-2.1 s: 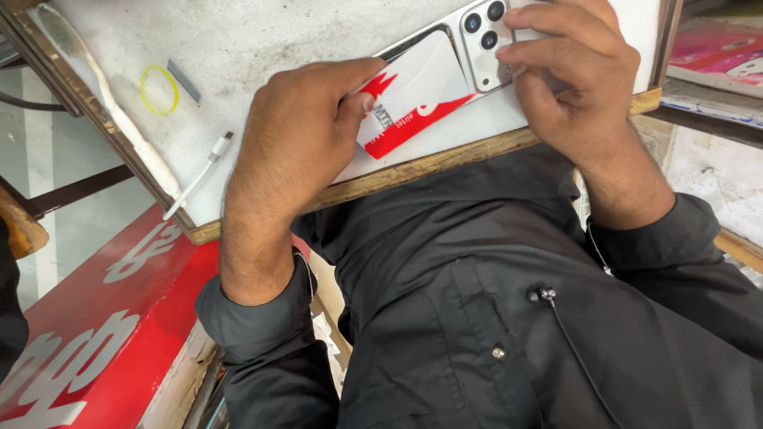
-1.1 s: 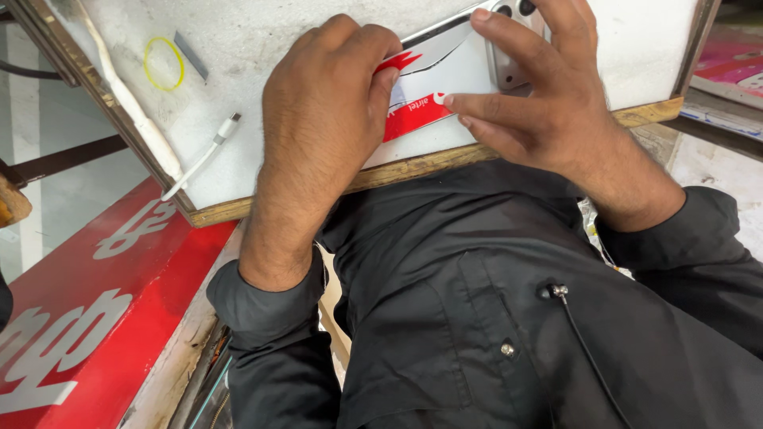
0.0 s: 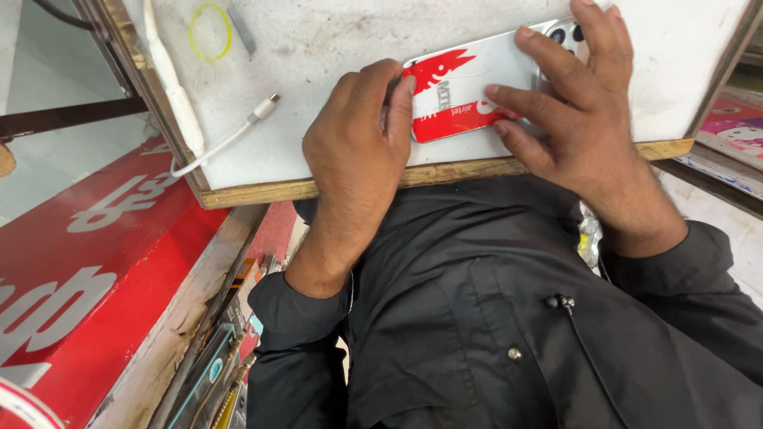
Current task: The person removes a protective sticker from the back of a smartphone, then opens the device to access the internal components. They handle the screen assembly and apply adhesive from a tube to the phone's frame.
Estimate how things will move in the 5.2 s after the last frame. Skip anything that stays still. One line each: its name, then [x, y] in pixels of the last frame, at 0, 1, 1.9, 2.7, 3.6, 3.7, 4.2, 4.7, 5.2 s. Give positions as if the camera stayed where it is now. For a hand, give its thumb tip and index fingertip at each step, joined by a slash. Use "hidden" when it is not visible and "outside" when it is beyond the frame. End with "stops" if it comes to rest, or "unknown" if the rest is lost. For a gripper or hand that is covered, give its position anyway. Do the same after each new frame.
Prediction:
silver smartphone body: [491, 79] [500, 83] [506, 87] stops
left hand: [409, 82]/[393, 69] [411, 72]/[397, 74] [418, 98]/[416, 77] [421, 90]/[415, 73] [426, 69]/[419, 66] [424, 67]/[420, 65] [424, 71]/[419, 65] [424, 65]/[421, 61] [426, 63]/[425, 54]
right hand: [498, 129]/[496, 96] [457, 136]/[441, 94] [450, 137]/[445, 78] [446, 139]/[444, 82] [456, 134]/[439, 105] [458, 134]/[439, 106] [452, 136]/[432, 105] stops

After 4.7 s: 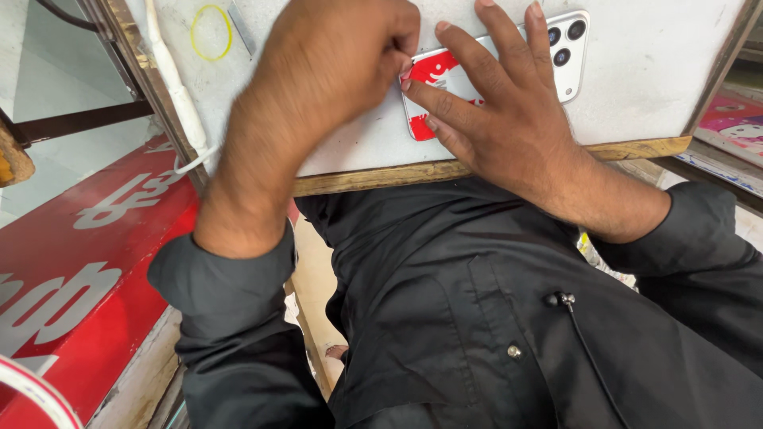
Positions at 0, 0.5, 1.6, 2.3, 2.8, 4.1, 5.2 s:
left hand: [407, 53]/[403, 48] [409, 51]/[407, 41] [428, 142]/[423, 47] [448, 144]/[437, 58] [448, 154]/[434, 60] [448, 147]/[414, 62] [451, 149]/[417, 60]
right hand: [441, 125]/[419, 97] [440, 127]/[414, 95] [522, 117]/[530, 46] [511, 114]/[522, 57] [505, 126]/[511, 57] [472, 144]/[461, 58] [466, 145]/[466, 57]

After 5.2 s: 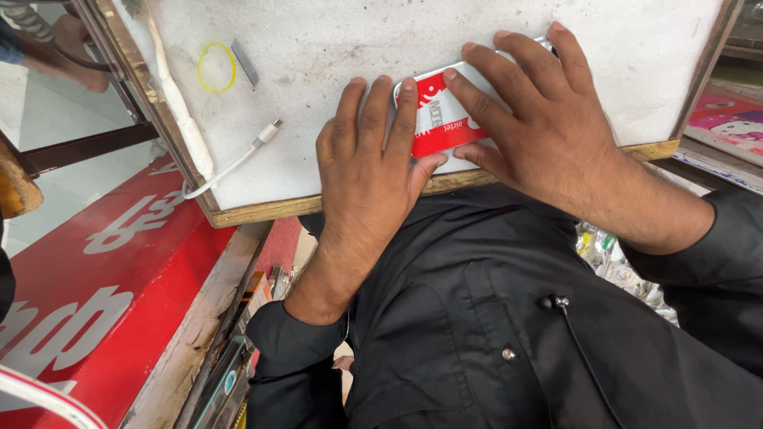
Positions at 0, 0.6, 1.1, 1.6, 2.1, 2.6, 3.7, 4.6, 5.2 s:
silver smartphone body: [477, 100] [468, 102] [474, 106] [481, 100] [487, 98] [503, 88] [466, 92] [484, 89] [489, 93]
glossy white phone back panel: [447, 110] [447, 110] [452, 115] [463, 105] [477, 103] [497, 94] [412, 105] [465, 93] [427, 107]
left hand: [446, 162]/[410, 85] [425, 154]/[410, 83] [433, 158]/[417, 87] [436, 158]/[416, 83] [453, 135]/[451, 72] [495, 142]/[486, 60] [581, 104]/outside [521, 95]/[488, 9] [579, 130]/[577, 6]
right hand: [460, 159]/[455, 79] [464, 149]/[453, 85] [467, 149]/[456, 88] [506, 130]/[507, 74] [520, 127]/[524, 74] [505, 131]/[515, 58] [510, 117]/[507, 54] [521, 112]/[526, 46] [615, 67]/[631, 17]

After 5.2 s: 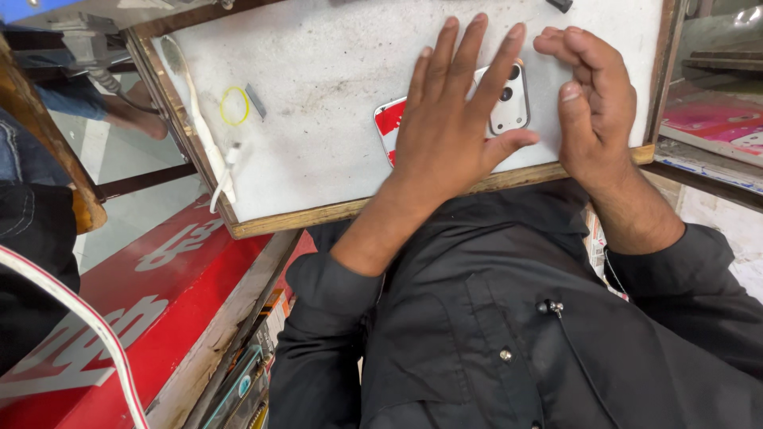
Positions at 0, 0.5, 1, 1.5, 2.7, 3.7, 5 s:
silver smartphone body: [453, 112] [454, 111] [459, 122] [457, 78] [444, 105] [437, 108] [444, 119]
glossy white phone back panel: [399, 127] [440, 116] [454, 134] hidden hidden hidden hidden
phone screen assembly: hidden hidden hidden [457, 70] [444, 103] [438, 106] [444, 116]
left hand: [541, 139]/[516, 33] [436, 163]/[409, 84] [447, 149]/[428, 114] [439, 132]/[440, 123] [401, 132]/[382, 102] [386, 153]/[363, 106] [417, 149]/[374, 97]
right hand: [566, 81]/[571, 37] [535, 82]/[552, 40] [504, 113]/[544, 61] [479, 97]/[478, 66] [475, 106]/[444, 56] [468, 157]/[467, 87] [466, 163]/[470, 92]

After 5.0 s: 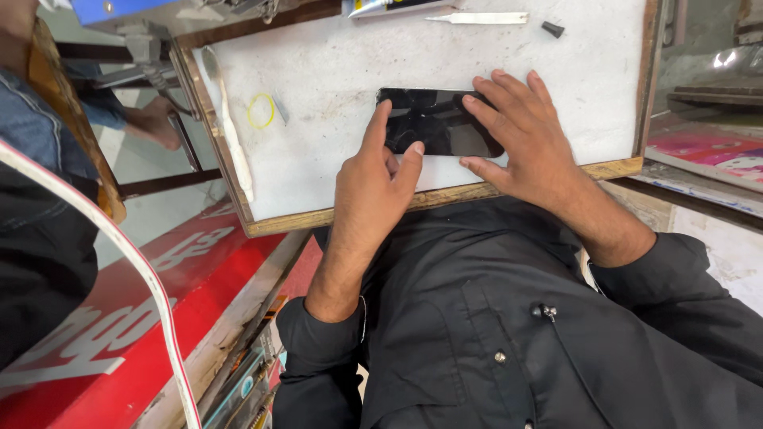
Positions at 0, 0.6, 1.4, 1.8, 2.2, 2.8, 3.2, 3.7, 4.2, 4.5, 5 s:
silver smartphone body: [444, 123] [438, 130] [399, 121] [429, 123] [428, 124] [395, 109] [395, 109] [395, 109] [426, 125] [421, 126] [363, 143]
phone screen assembly: [444, 122] [438, 131] [459, 111] [486, 114] [561, 114] [542, 131] [527, 103] [518, 106] [516, 100] [520, 93] [443, 123]
left hand: [418, 149]/[380, 103] [394, 138]/[376, 110] [400, 157]/[369, 87] [413, 168]/[388, 83] [409, 163]/[384, 84] [473, 128]/[460, 126] [464, 114]/[453, 116] [461, 120]/[450, 125] [402, 140]/[390, 102] [418, 167]/[404, 90] [359, 185]/[331, 129]
right hand: [463, 168]/[467, 101] [462, 174]/[464, 111] [475, 164]/[502, 101] [483, 156]/[522, 91] [492, 159]/[555, 50] [482, 167]/[528, 76] [505, 150]/[549, 50] [502, 149]/[541, 65] [544, 109]/[552, 43] [567, 84]/[549, 41] [503, 118]/[503, 50]

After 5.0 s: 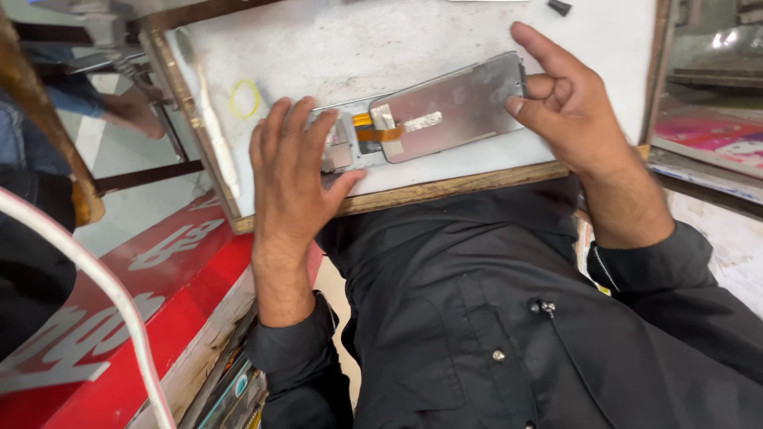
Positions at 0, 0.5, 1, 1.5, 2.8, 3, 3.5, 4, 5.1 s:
silver smartphone body: [364, 133] [332, 137] stops
phone screen assembly: [448, 110] [446, 119] [444, 136] [447, 143] [450, 146] [450, 144] [451, 138] [477, 123] [500, 152]
left hand: [359, 178]/[327, 118] [282, 98]/[266, 87] [457, 102]/[462, 96] [460, 107]/[458, 113] [463, 109]/[459, 116] [462, 108]/[461, 114] [474, 95]/[464, 108] [503, 81]/[491, 92] [540, 96]/[534, 106]
right hand: [514, 104]/[515, 29] [510, 109]/[516, 40] [497, 126]/[520, 61] [499, 133]/[521, 74] [500, 135]/[524, 77] [500, 134]/[524, 76] [502, 122]/[524, 63] [499, 117]/[482, 110] [499, 145]/[487, 158]

